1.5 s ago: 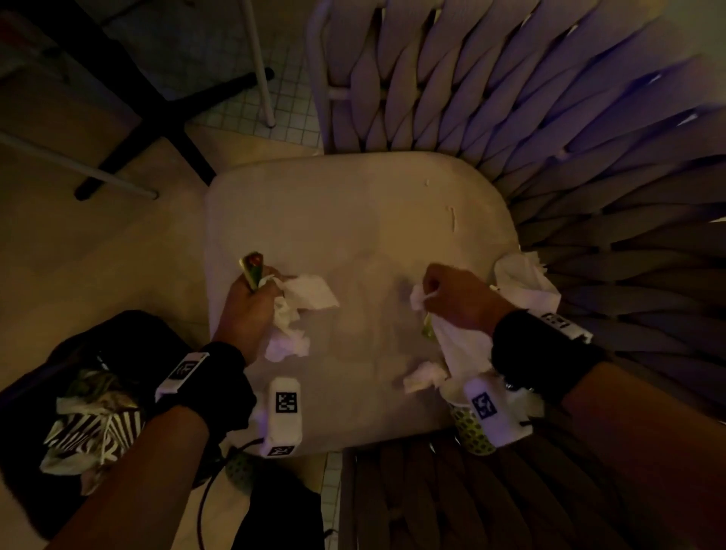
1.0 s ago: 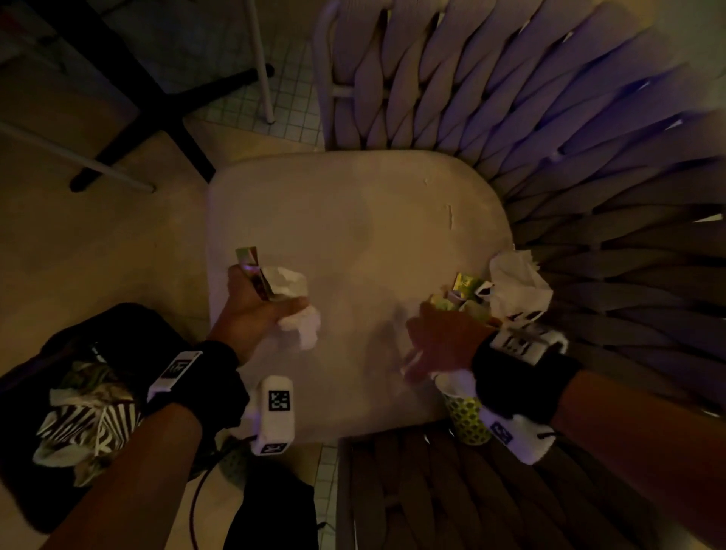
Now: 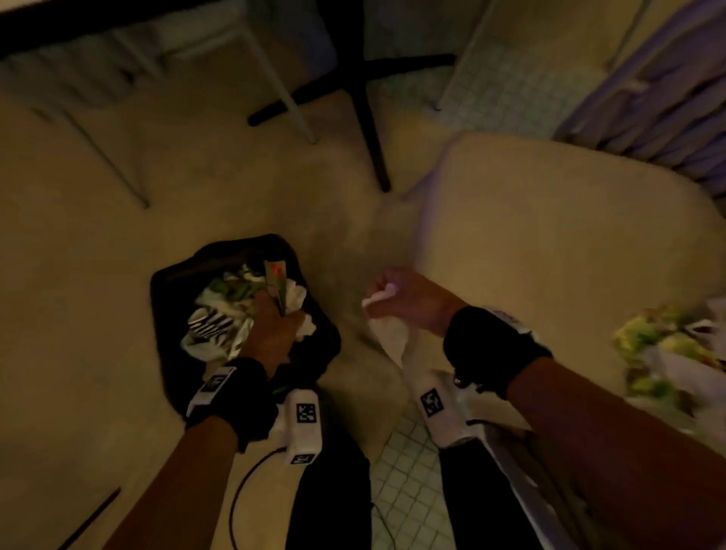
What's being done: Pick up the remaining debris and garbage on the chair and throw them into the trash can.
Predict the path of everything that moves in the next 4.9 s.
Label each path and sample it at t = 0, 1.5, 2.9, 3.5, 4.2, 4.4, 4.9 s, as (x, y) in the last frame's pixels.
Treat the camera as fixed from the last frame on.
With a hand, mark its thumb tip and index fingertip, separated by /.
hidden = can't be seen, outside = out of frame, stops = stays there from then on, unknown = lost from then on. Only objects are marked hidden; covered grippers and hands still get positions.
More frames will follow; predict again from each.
zebra-striped wrapper with tissue: (712, 327) (704, 330) (585, 322) (670, 315) (686, 271) (648, 261) (325, 318)
bunch of tissue and green wrappers: (641, 337) (641, 337) (574, 337) (557, 346) (537, 276) (503, 277) (286, 331)
left hand: (311, 305)/(284, 282) (553, 294)/(528, 275) (642, 327)/(587, 308) (570, 389)/(583, 345) (589, 280)/(584, 249) (524, 278)/(549, 252) (271, 320)/(284, 308)
right hand: (369, 316)/(378, 304) outside (641, 337)/(643, 306) (720, 308)/outside outside outside/(697, 240) (321, 321)/(308, 315)

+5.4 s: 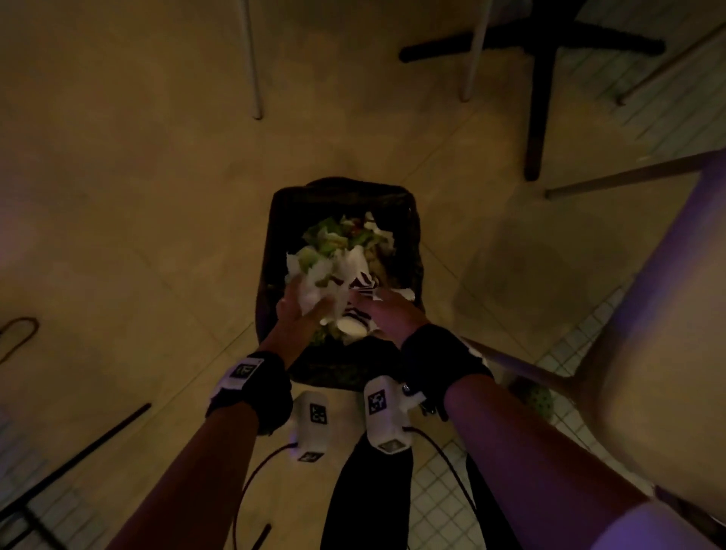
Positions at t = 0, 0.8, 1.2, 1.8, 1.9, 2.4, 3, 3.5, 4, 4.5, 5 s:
zebra-striped wrapper with tissue: (361, 295) (365, 325) stops
bunch of tissue and green wrappers: (316, 284) (343, 283) (343, 283) (343, 283) (343, 283) (343, 283) (343, 283) (343, 283) hidden hidden hidden
long white napkin: outside outside outside outside outside outside outside (427, 282) (364, 267) hidden hidden
green and red wrapper: hidden hidden outside outside outside outside (678, 309) (337, 286) (322, 279) hidden hidden
left hand: (332, 294)/(303, 272) outside outside outside outside outside (681, 313)/(674, 313) (344, 291)/(335, 281) (340, 298)/(292, 258) (496, 286)/(457, 242) outside
right hand: (352, 291)/(363, 293) outside outside outside outside outside outside (424, 293)/(421, 278) (358, 277)/(380, 243) (643, 335)/(629, 302) outside

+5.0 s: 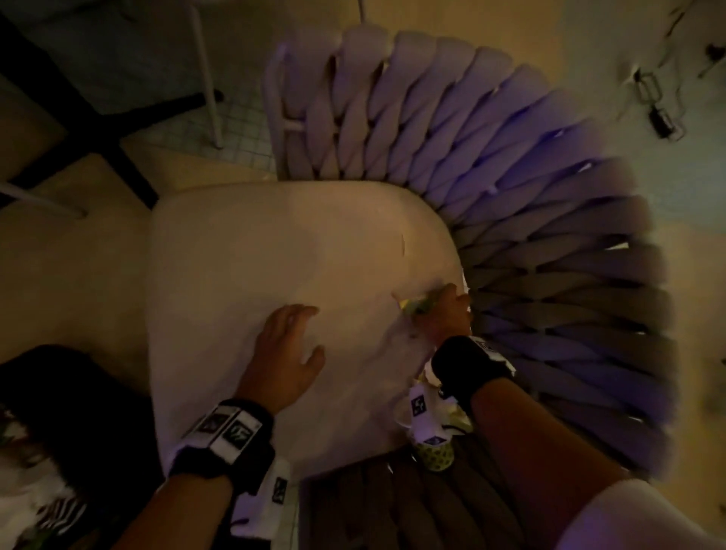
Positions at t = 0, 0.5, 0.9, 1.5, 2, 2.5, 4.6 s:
green patterned paper cup: (430, 445) (430, 445) (430, 445) (430, 445) (430, 445) hidden (456, 426)
square green sachet: (417, 305) (398, 318) (388, 362) (352, 350) outside outside hidden
yellow-green wrapper with tissue scrap: (435, 374) (435, 374) (430, 385) (434, 316) (27, 480) (43, 532) hidden
left hand: (320, 348)/(315, 313) (392, 322)/(403, 312) (367, 368)/(407, 352) (371, 349)/(373, 341) (1, 505)/(12, 473) outside (444, 405)/(422, 416)
right hand: (410, 309)/(437, 300) (428, 342)/(422, 323) (415, 380)/(421, 351) (444, 318)/(452, 310) (61, 461)/(55, 449) (21, 543)/(51, 509) (442, 396)/(439, 386)

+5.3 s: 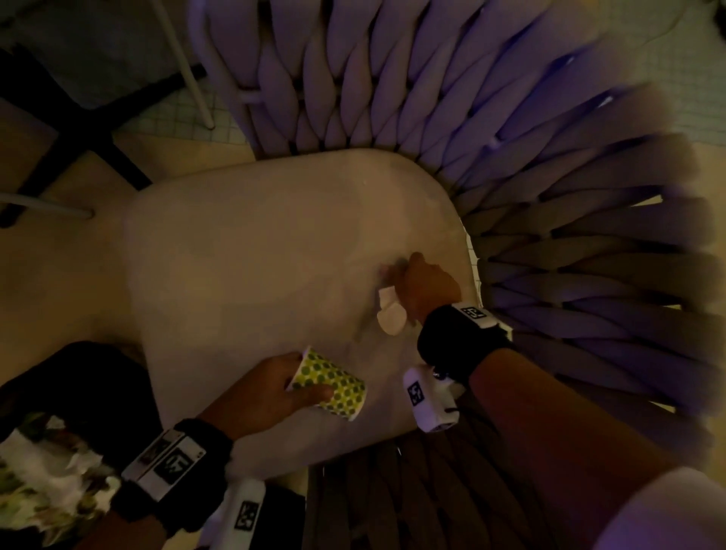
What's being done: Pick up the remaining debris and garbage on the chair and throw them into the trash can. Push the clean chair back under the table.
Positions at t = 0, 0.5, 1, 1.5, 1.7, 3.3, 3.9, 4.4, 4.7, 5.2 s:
woven armchair with beige cushion: (386, 284) (386, 284) (386, 284) (386, 284) (386, 284) (386, 284) (330, 251) (312, 281) (297, 312) (282, 300)
green patterned paper cup: (330, 384) (276, 367) (13, 515) outside outside outside stops
small crushed white cup: (391, 311) (330, 295) outside outside outside hidden hidden hidden hidden hidden
left hand: (331, 391)/(330, 374) (269, 373)/(279, 357) outside/(25, 514) outside outside unknown
right hand: (390, 266)/(410, 268) (343, 249)/(355, 253) (47, 453)/(73, 451) outside/(26, 426) (20, 441)/(43, 424) unknown

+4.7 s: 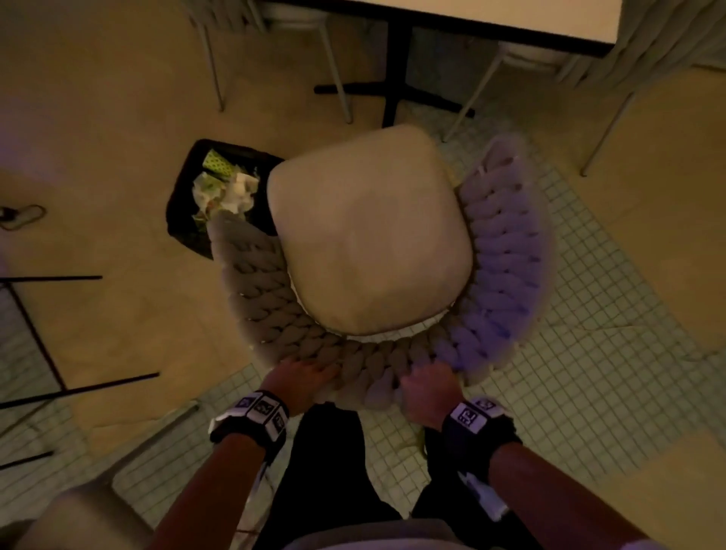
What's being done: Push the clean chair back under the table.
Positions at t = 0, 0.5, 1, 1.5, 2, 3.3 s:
woven armchair with beige cushion: (380, 261) (382, 248) (374, 227) (381, 201) (377, 200) (375, 191)
left hand: (319, 395)/(341, 366) (232, 315)/(264, 302) (212, 257)/(237, 247) (234, 211)/(242, 209) (233, 220)/(247, 215) (239, 213)/(259, 199)
right hand: (410, 412)/(419, 406) (348, 349)/(361, 348) (360, 301)/(369, 294) (368, 247)/(377, 239) (373, 249)/(382, 241) (376, 231)/(376, 219)

